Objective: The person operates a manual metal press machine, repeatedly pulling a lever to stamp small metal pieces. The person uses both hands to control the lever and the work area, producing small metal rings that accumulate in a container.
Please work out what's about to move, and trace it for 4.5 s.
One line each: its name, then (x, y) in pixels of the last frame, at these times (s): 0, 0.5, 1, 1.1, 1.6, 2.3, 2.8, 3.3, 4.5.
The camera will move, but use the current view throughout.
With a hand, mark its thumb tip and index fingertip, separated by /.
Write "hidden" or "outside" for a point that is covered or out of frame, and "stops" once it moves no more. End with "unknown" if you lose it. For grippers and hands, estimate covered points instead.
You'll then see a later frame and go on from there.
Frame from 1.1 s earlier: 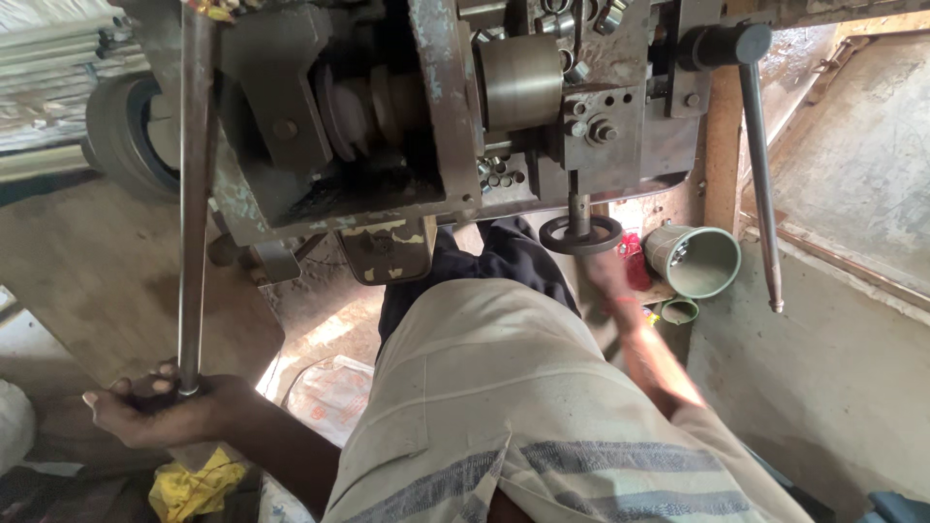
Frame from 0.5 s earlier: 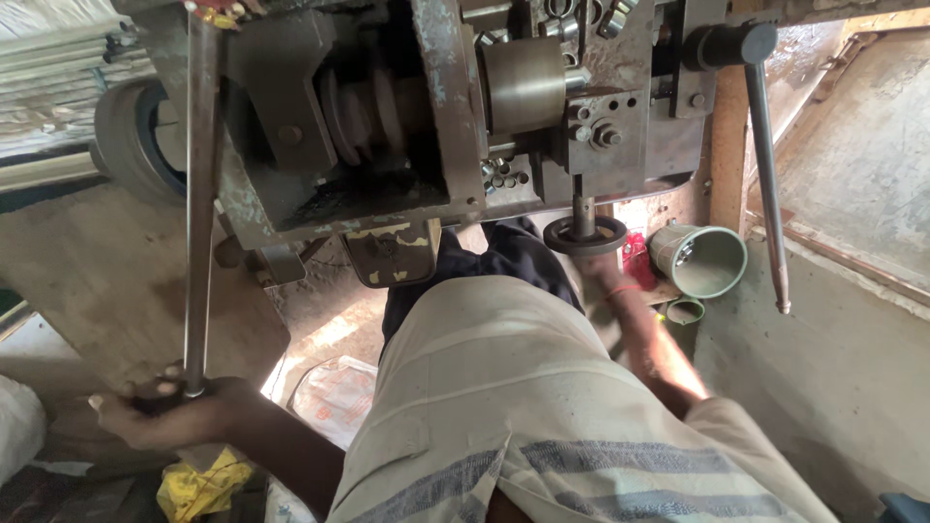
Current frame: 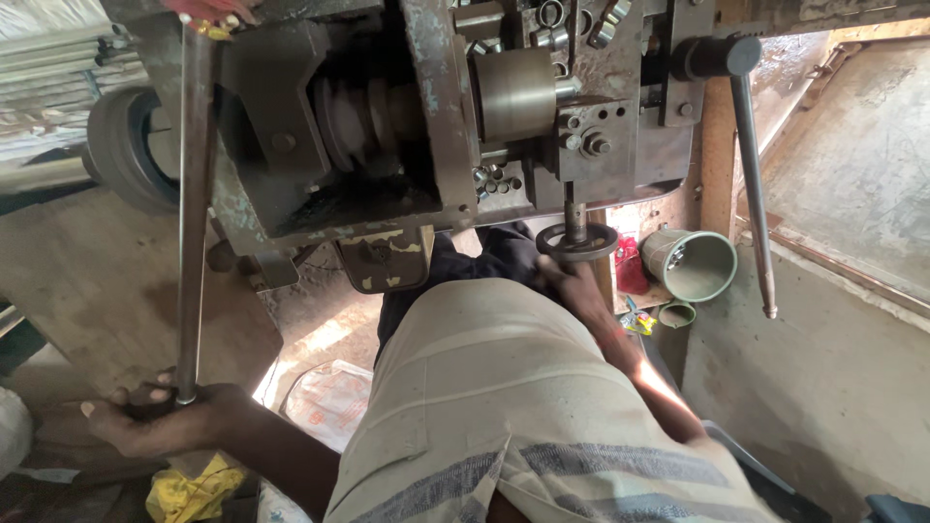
left hand: (154, 378)/(91, 408) (154, 380)/(99, 409) (165, 380)/(106, 410) (164, 375)/(102, 408) (177, 378)/(116, 413) (159, 383)/(99, 411) (154, 385)/(107, 407) (148, 385)/(103, 397) (96, 416)/(120, 390)
right hand: (544, 259)/(540, 262) (641, 220)/(599, 230) (578, 239)/(574, 231) (605, 250)/(595, 253) (563, 246)/(560, 242) (621, 235)/(588, 242) (635, 225)/(606, 252) (604, 263)/(593, 257) (626, 234)/(594, 230)

